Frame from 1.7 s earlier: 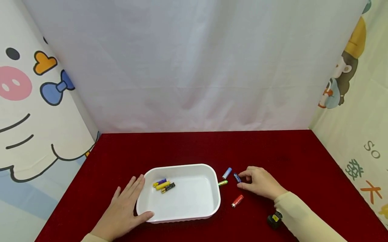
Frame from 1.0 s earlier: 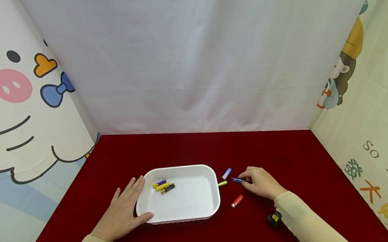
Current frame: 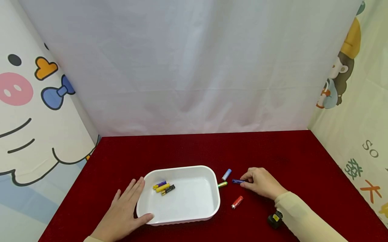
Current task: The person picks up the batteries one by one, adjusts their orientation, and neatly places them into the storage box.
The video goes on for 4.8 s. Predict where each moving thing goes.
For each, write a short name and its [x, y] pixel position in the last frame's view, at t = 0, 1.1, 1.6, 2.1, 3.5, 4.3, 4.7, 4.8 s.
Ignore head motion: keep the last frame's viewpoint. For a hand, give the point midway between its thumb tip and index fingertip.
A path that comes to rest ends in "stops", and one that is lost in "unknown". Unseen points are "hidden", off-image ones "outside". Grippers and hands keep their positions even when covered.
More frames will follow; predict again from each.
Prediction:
dark blue battery: [238, 182] [232, 172] [220, 173] [209, 177] [158, 190] [161, 202] stops
right hand: [236, 180] [230, 171] [219, 173] [209, 176] [162, 186] [165, 196] stops

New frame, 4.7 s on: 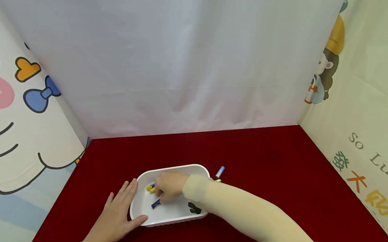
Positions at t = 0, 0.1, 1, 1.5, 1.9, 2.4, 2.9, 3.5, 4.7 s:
right hand: [159, 195] [159, 194] [174, 176] [212, 170] [230, 167] [232, 181] [234, 185] [230, 190] [229, 196]

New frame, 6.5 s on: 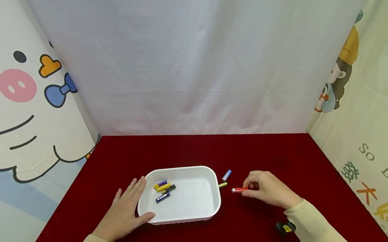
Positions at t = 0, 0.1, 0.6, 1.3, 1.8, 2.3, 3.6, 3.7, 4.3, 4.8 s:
red battery: [239, 190] [239, 188] [231, 181] [216, 174] [199, 174] [185, 178] [178, 193] stops
right hand: [238, 188] [237, 187] [231, 180] [216, 174] [201, 173] [188, 176] [180, 188] [181, 188] [182, 189] [180, 182]

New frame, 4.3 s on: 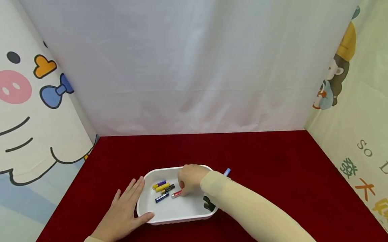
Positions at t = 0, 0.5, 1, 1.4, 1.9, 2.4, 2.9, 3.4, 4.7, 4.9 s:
right hand: [181, 188] [179, 182] [211, 168] [230, 168] [232, 166] [226, 166] [223, 169] [223, 169] stops

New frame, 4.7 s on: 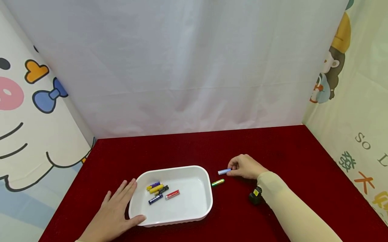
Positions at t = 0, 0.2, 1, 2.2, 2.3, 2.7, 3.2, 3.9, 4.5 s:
light blue battery: [224, 171] [224, 171] [216, 164] [186, 177] [183, 180] [175, 186] [171, 195] stops
right hand: [225, 170] [224, 169] [217, 164] [189, 174] [186, 178] [178, 183] [176, 188] stops

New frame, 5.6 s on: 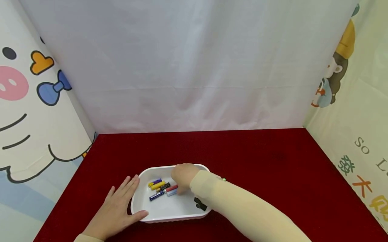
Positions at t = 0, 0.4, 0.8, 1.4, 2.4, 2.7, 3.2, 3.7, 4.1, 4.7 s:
right hand: [178, 184] [176, 182] [193, 165] [228, 165] [221, 173] [219, 174] [219, 176] [218, 177] stops

